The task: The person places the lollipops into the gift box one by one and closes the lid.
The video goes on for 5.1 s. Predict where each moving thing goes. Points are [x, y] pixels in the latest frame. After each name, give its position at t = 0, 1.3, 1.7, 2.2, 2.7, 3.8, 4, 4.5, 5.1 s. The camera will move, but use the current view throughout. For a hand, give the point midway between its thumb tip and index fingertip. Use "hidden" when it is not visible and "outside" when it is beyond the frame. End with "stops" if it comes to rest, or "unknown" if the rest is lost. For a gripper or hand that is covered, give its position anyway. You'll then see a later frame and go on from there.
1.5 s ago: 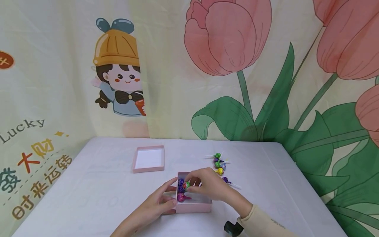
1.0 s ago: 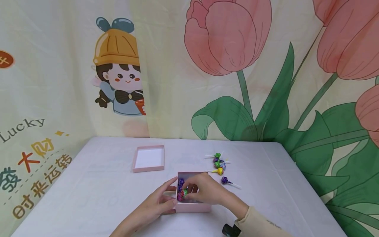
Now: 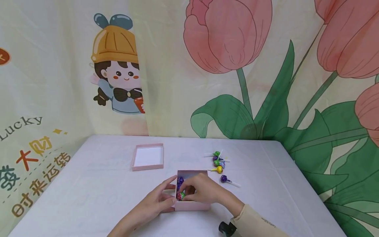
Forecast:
purple lollipop: [223, 178] [223, 178] [223, 178] [223, 178] [223, 179] [225, 179] [225, 179] [215, 172] [199, 169]
right hand: [173, 195] [173, 196] [185, 179] [205, 168] [210, 174] [213, 179] [212, 179] [203, 173] [189, 170]

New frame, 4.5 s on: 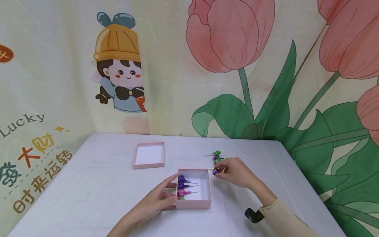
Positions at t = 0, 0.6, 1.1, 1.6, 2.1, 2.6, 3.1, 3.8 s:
purple lollipop: [216, 171] [200, 168] [191, 172] [188, 176] [188, 179] [187, 181] stops
right hand: [204, 172] [190, 168] [180, 172] [178, 175] [177, 177] [177, 179] stops

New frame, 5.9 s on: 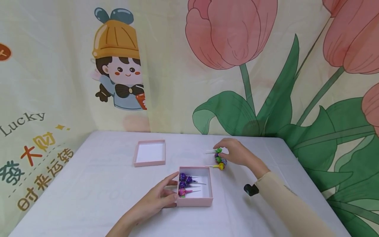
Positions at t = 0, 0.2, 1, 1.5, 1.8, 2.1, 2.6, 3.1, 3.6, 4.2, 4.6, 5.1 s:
green lollipop: [219, 151] [219, 151] [218, 151] [220, 149] [221, 148] [222, 148] [221, 148] [222, 148] [217, 145] [201, 159] [193, 170] [190, 178]
right hand: [206, 152] [202, 154] [201, 153] [206, 150] [207, 151] [208, 151] [207, 150] [208, 150] [205, 148] [190, 161] [182, 171] [179, 178]

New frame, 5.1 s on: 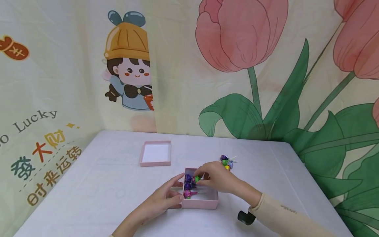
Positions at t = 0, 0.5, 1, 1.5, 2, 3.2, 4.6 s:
green lollipop: [197, 179] [195, 185] [194, 186] [194, 188] stops
right hand: [185, 179] [183, 185] [183, 186] [183, 187] [183, 188] [208, 150] [211, 157]

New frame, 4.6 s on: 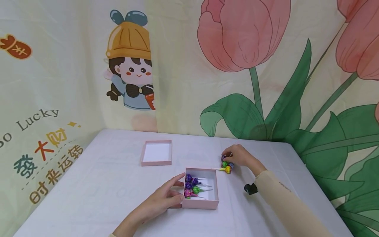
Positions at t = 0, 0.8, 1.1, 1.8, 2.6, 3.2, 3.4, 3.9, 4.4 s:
purple lollipop: [224, 157] [221, 150] [215, 154] [203, 170] [195, 186] [194, 192] [194, 193] stops
right hand: [212, 157] [209, 150] [203, 154] [192, 170] [185, 184] [184, 192] stops

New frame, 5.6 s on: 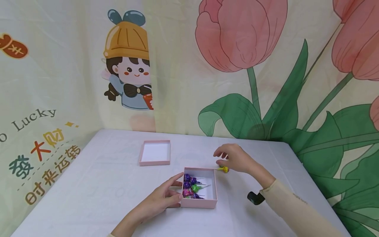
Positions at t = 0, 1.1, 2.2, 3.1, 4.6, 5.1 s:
green and red lollipop: hidden [222, 164] [223, 163] [209, 163] [197, 177] [197, 179]
right hand: [205, 160] [210, 161] [211, 163] [198, 164] [186, 178] [185, 180]

